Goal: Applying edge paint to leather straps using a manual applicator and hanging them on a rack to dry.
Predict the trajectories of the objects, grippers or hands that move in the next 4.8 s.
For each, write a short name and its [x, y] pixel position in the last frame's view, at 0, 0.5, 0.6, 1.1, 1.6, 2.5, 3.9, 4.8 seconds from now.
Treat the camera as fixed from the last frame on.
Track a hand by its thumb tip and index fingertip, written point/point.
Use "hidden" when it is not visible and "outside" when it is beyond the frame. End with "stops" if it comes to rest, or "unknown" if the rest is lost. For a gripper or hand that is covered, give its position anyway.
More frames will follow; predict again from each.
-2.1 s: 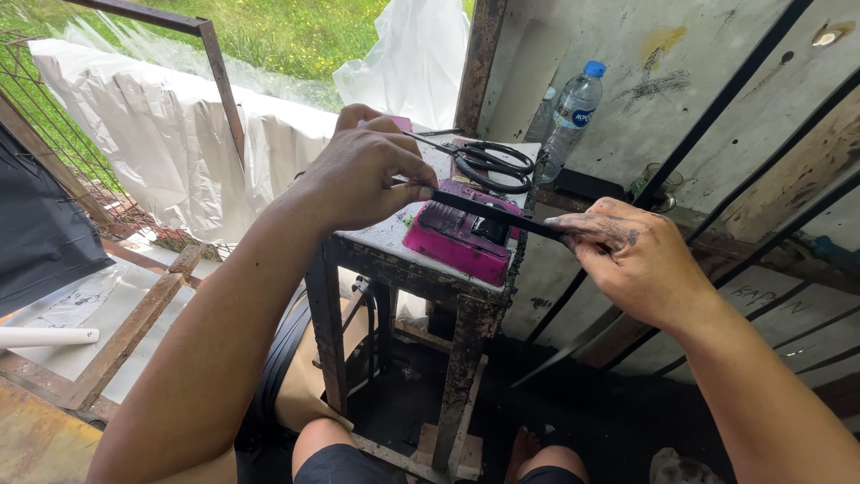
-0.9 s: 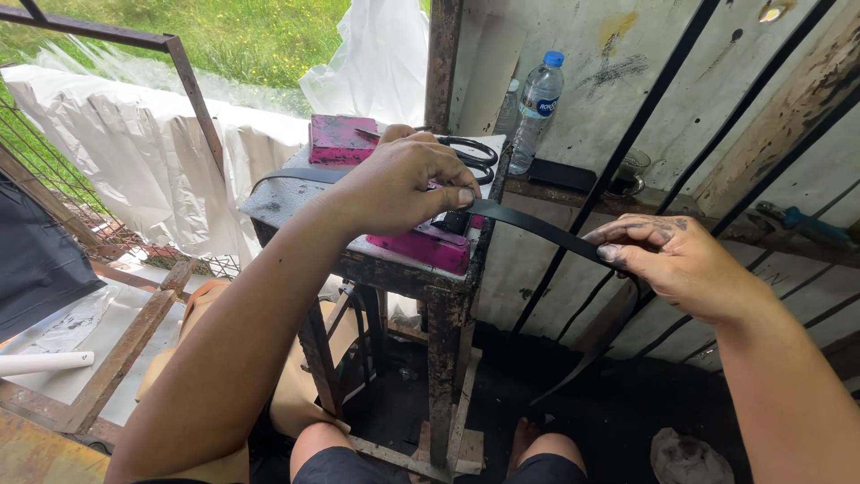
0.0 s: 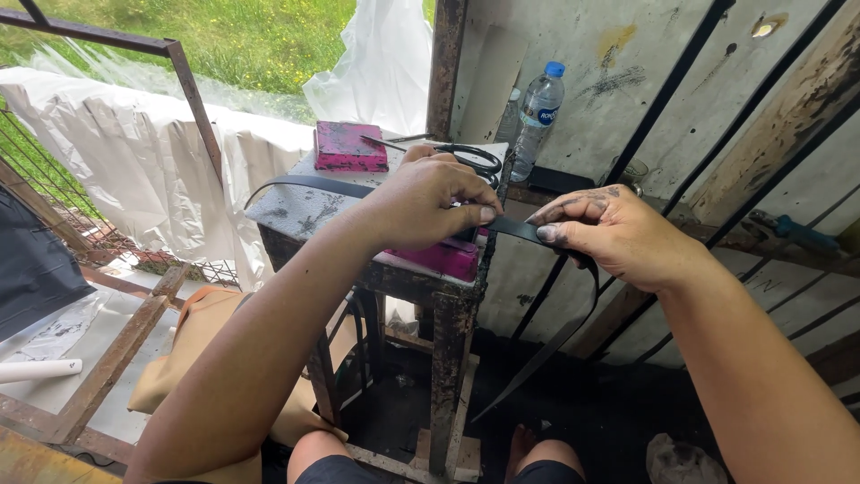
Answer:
black leather strap: [521, 230] [474, 217] [469, 217] [458, 213] [493, 225] [558, 244] [500, 216] [505, 225]
left hand: [496, 209]/[499, 207] [392, 194]/[387, 183] [388, 193]/[383, 182] [379, 188]/[375, 178] [414, 202]/[415, 195] [479, 216]/[477, 213] [378, 195]/[378, 182] [399, 197]/[401, 190]
right hand: [544, 231]/[531, 230] [532, 229]/[519, 232] [523, 225]/[513, 229] [512, 227]/[495, 220] [547, 235]/[530, 226] [607, 260]/[588, 250] [535, 218]/[517, 216] [545, 234]/[528, 225]

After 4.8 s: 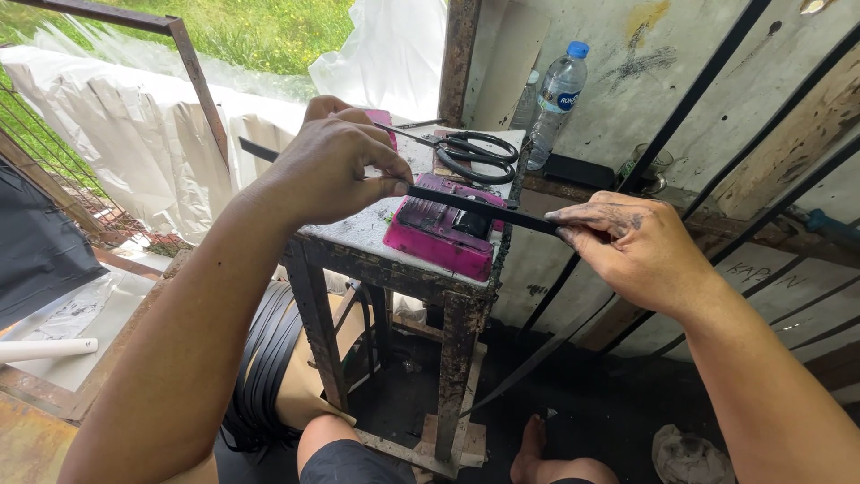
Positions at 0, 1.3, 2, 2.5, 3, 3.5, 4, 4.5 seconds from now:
black leather strap: [524, 221] [612, 256] [624, 293] [537, 224] [533, 228] [569, 237] [612, 251] [631, 253]
left hand: [412, 188]/[415, 180] [509, 204]/[505, 208] [512, 208]/[507, 209] [399, 183]/[398, 176] [397, 185]/[400, 177] [442, 209]/[443, 193] [488, 221]/[488, 208] [462, 203]/[459, 190]
right hand: [567, 230]/[550, 221] [653, 262]/[629, 258] [584, 225]/[568, 228] [562, 228]/[549, 217] [554, 231]/[532, 219] [598, 244]/[580, 233] [646, 255]/[631, 250] [666, 257]/[655, 249]

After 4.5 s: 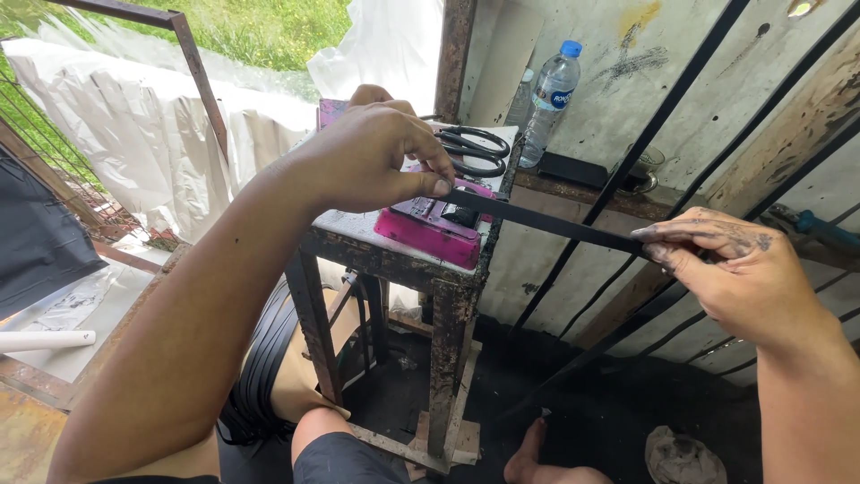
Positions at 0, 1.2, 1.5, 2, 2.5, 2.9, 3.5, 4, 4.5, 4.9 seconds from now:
black leather strap: [615, 242] [616, 279] [617, 278] [548, 230] [547, 230] [589, 245] [604, 253] [632, 257] [699, 301] [699, 307]
left hand: [452, 191]/[450, 180] [472, 184]/[470, 185] [454, 188]/[452, 189] [426, 180]/[427, 173] [434, 189]/[440, 176] [473, 207]/[475, 198] [473, 212]/[474, 200] [500, 219]/[503, 207] [526, 211]/[527, 216] [530, 220]/[533, 220]
right hand: [651, 248]/[640, 240] [610, 221]/[584, 219] [602, 226]/[580, 226] [569, 236]/[548, 221] [570, 237]/[552, 225] [618, 253]/[601, 242] [631, 261]/[611, 249] [663, 263]/[646, 254] [708, 268]/[694, 250] [708, 270]/[698, 252]

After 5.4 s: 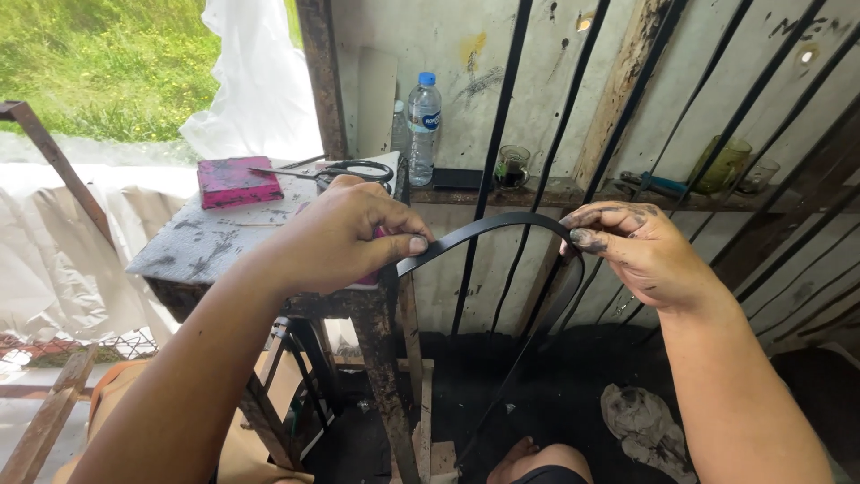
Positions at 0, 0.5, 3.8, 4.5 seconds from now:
black leather strap: [574, 276] [568, 281] hidden outside
left hand: [427, 245]/[427, 250] [434, 268]/[443, 264] outside outside
right hand: [576, 237]/[565, 230] [579, 237]/[570, 225] outside outside

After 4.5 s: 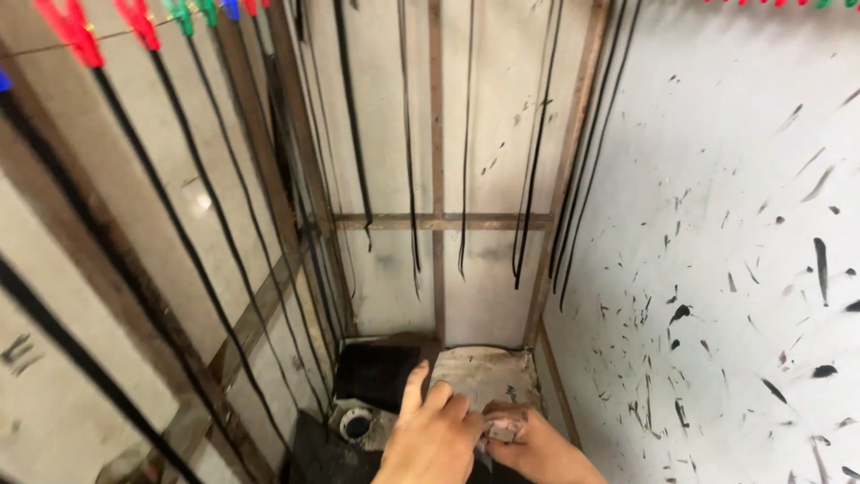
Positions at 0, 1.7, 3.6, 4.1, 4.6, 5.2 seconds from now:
black leather strap: [484, 454] [517, 152] [506, 78] [504, 74] [499, 74] [486, 84]
left hand: [470, 437]/[464, 438] [441, 224]/[437, 230] unknown
right hand: [478, 440]/[478, 443] [537, 99]/[531, 94] outside outside outside outside

